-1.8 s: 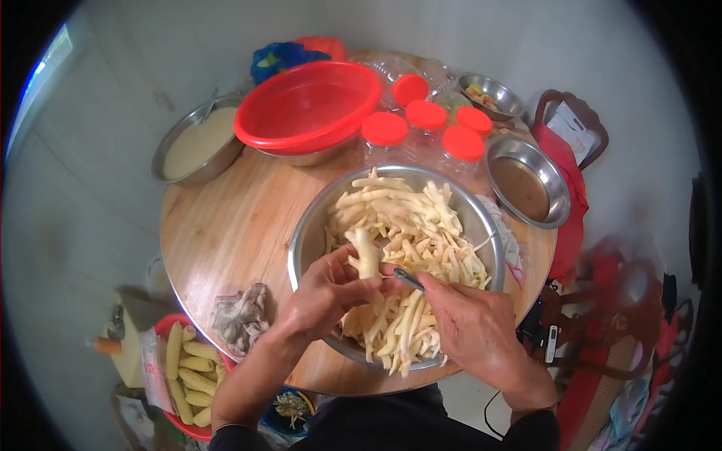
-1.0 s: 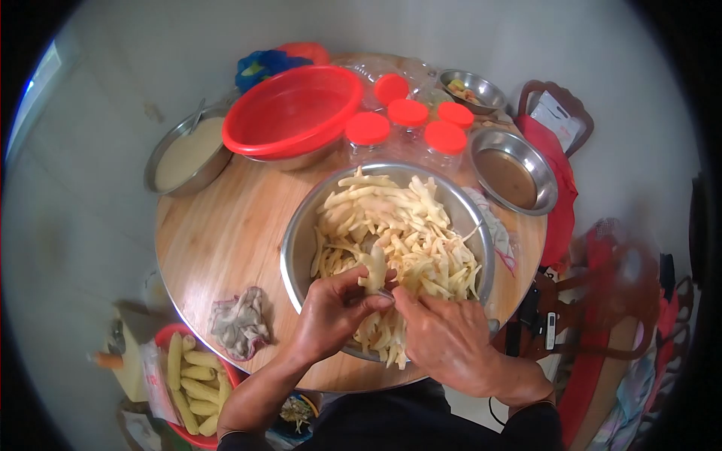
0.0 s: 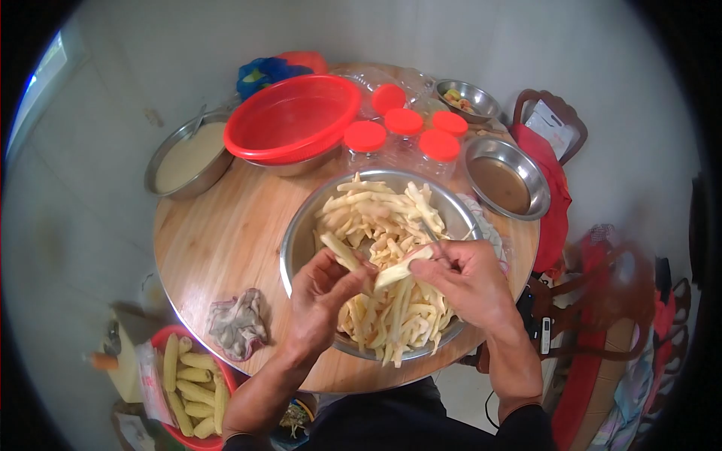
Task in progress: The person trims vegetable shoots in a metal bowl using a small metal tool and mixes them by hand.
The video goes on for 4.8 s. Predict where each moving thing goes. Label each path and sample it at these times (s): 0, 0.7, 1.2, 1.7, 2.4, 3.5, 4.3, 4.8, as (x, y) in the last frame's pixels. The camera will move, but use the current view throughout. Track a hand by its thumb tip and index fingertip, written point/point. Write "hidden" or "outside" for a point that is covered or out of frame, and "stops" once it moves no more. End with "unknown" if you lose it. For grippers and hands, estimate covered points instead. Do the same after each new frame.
small metal spoon: (437, 245) (409, 239) (392, 277) (389, 282) (395, 253) (408, 269) (387, 289) (385, 296)
thick pale ginger shoot: (350, 259) (363, 271) (354, 270) (356, 270) (366, 275) (341, 284) (367, 276) (368, 282)
left hand: (368, 275)/(364, 256) (389, 290)/(396, 274) (380, 279)/(381, 270) (381, 282)/(379, 271) (388, 286)/(390, 278) (366, 307)/(358, 286) (366, 303)/(370, 271) (381, 300)/(379, 274)
right hand: (416, 267)/(428, 283) (400, 259)/(400, 256) (421, 303)/(406, 271) (415, 305)/(404, 279) (390, 270)/(405, 274) (425, 283)/(424, 278) (407, 300)/(402, 286) (407, 311)/(397, 291)

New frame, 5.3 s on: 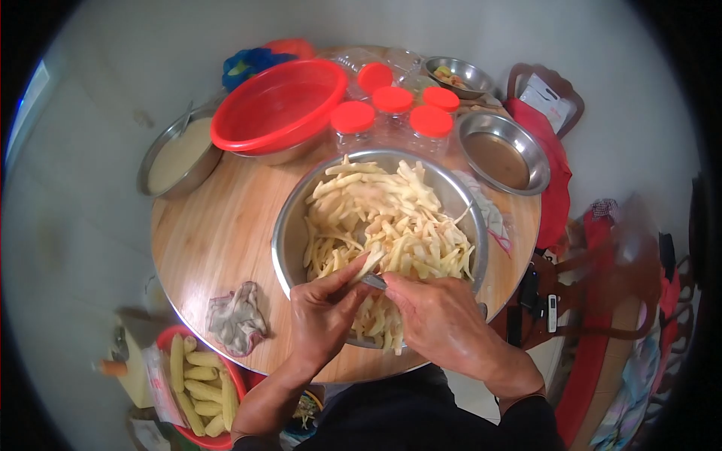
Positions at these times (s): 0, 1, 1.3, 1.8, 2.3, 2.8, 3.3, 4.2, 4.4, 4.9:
small metal spoon: (378, 282) (408, 244) (420, 241) (452, 223) (402, 227) (383, 287) (384, 303) (461, 219) (412, 257) (427, 243)
long forked pale ginger shoot: hidden hidden hidden (409, 275) (380, 278) (357, 265) (364, 271) (388, 276) (389, 280) (375, 278)
left hand: (369, 286)/(365, 255) (376, 285)/(378, 266) (370, 281)/(373, 275) (333, 267)/(329, 247) (373, 305)/(379, 290) (361, 296)/(367, 276) (373, 303)/(374, 287) (383, 313)/(374, 289) (387, 311)/(379, 290) (366, 287)/(364, 281)
right hand: (401, 299)/(394, 289) (388, 271)/(404, 281) (398, 270)/(410, 284) (438, 252)/(442, 271) (384, 258)/(395, 272) (414, 304)/(396, 283) (418, 319)/(401, 301) (469, 209)/(460, 216) (402, 278)/(411, 283) (400, 267)/(411, 282)

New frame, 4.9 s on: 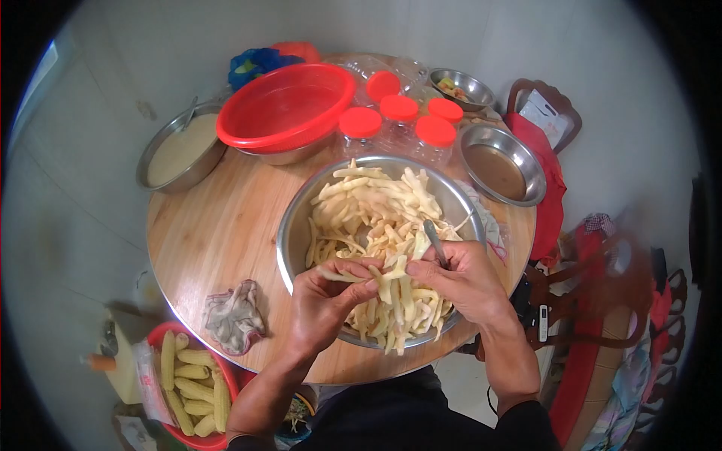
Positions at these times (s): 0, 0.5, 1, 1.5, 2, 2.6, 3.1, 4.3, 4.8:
small metal spoon: (437, 245) (459, 242) (457, 253) (470, 254) (482, 253) (481, 257) (484, 255) (493, 256) (494, 261)
long forked pale ginger shoot: (386, 277) (360, 281) hidden hidden hidden hidden hidden hidden hidden
slender tan ginger shoot: hidden hidden hidden hidden (352, 229) (319, 208) stops
left hand: (376, 285)/(375, 280) (341, 282)/(335, 274) (333, 280)/(337, 267) (373, 237)/(366, 238) (326, 233)/(317, 237) (356, 234)/(356, 233) (370, 244)/(375, 238) (321, 240)/(341, 237) (379, 237)/(377, 238)
right hand: (410, 267)/(420, 282) (435, 263)/(446, 280) (436, 271)/(455, 281) (440, 270)/(449, 266) (448, 268)/(454, 264) (450, 273)/(454, 270) (452, 270)/(456, 266) (459, 266)/(461, 264) (460, 269)/(462, 270)

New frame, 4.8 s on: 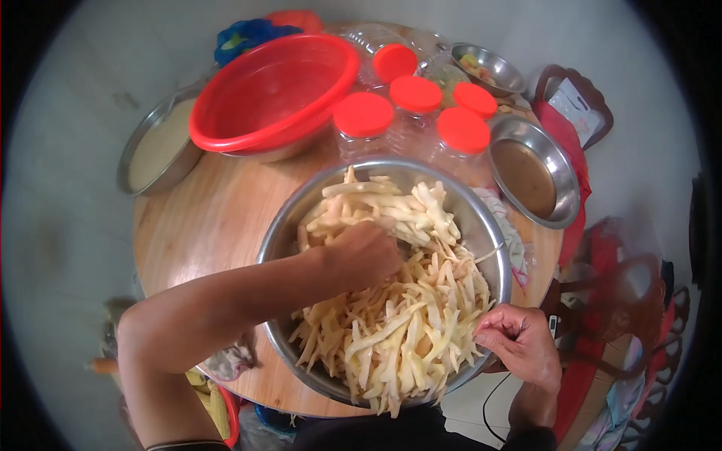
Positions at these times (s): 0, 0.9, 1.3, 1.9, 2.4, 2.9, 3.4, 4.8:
small metal spoon: (518, 329) (522, 327) (520, 331) (524, 332) (523, 325) (524, 313) (497, 300) (403, 368)
curved pale ginger shoot: hidden hidden hidden hidden hidden hidden (375, 298) (372, 334)
left hand: (382, 266)/(379, 265) (349, 270)/(349, 263) (379, 265)/(389, 250) (388, 264)/(386, 258) (391, 267)/(396, 256) (398, 240)/(403, 240) (349, 247)/(354, 253) (381, 372)/(378, 332)
right hand: (475, 334)/(478, 334) (481, 332)/(482, 331) (480, 336)/(483, 335) (481, 337)/(485, 336) (483, 330)/(483, 331) (496, 326)/(491, 309) (500, 320)/(488, 288) (438, 396)/(420, 362)

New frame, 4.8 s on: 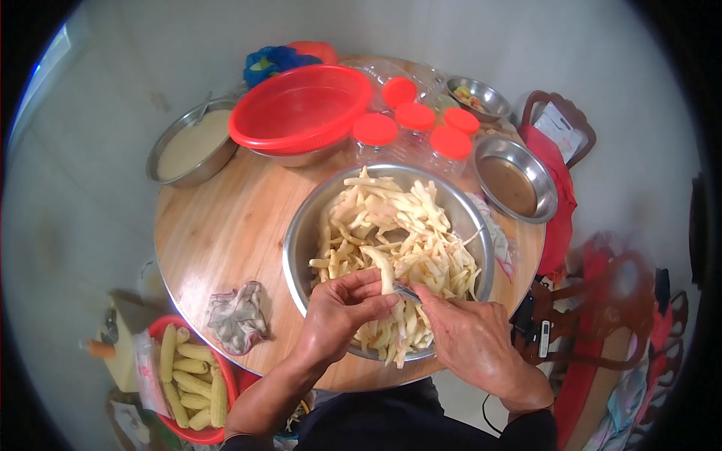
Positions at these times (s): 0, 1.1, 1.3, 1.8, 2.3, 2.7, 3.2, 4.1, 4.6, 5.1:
small metal spoon: (408, 294) (410, 263) (410, 257) (431, 270) (452, 269) (454, 281) (421, 309) (437, 271) (486, 239) (491, 259)
curved pale ginger shoot: (384, 272) (406, 293) (408, 283) (410, 281) (384, 284) (401, 298) (406, 297) (436, 291) (428, 301) (424, 288)
left hand: (391, 300)/(387, 275) (402, 308)/(398, 274) (399, 306)/(393, 270) (410, 310)/(412, 286) (386, 291)/(389, 276) (410, 312)/(411, 293) (412, 314)/(415, 296) (412, 316)/(417, 298) (424, 309)/(423, 299) (420, 284)/(418, 272)
right hand: (438, 322)/(421, 287) (431, 318)/(425, 299) (449, 287)/(447, 283) (416, 300)/(429, 298) (442, 296)/(446, 303) (471, 299)/(469, 290) (450, 333)/(439, 305) (462, 299)/(462, 295) (496, 255)/(494, 258) (460, 269)/(459, 280)

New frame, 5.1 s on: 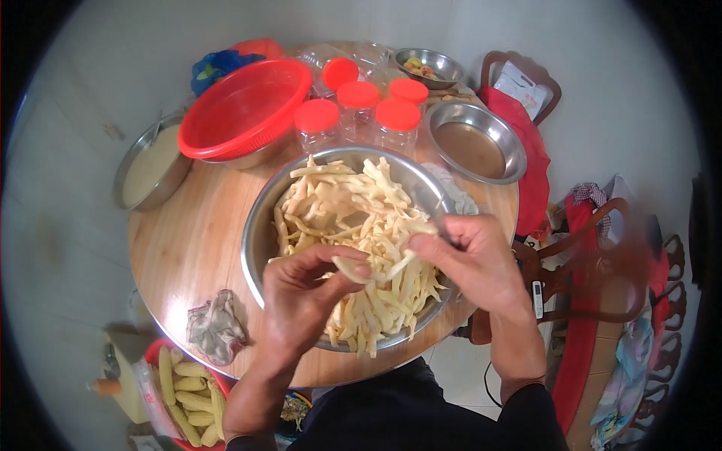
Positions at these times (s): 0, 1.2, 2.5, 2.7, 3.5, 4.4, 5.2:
small metal spoon: (444, 231) (428, 226) (352, 280) (351, 285) (357, 295) (345, 280) (340, 281)
knobby branched pale ginger shoot: hidden hidden (331, 254) (335, 257) (342, 266) (327, 254) (326, 255)
left hand: (365, 270)/(363, 257) (296, 255)/(281, 252) (345, 287)/(341, 263) (344, 289)/(341, 267) (346, 296)/(348, 269) (342, 287)/(342, 262) (336, 283)/(338, 264)
right hand: (409, 247)/(413, 259) (421, 243)/(422, 243) (384, 300)/(365, 270) (388, 306)/(366, 276) (390, 319)/(380, 294) (376, 305)/(373, 294) (367, 301)/(365, 287)

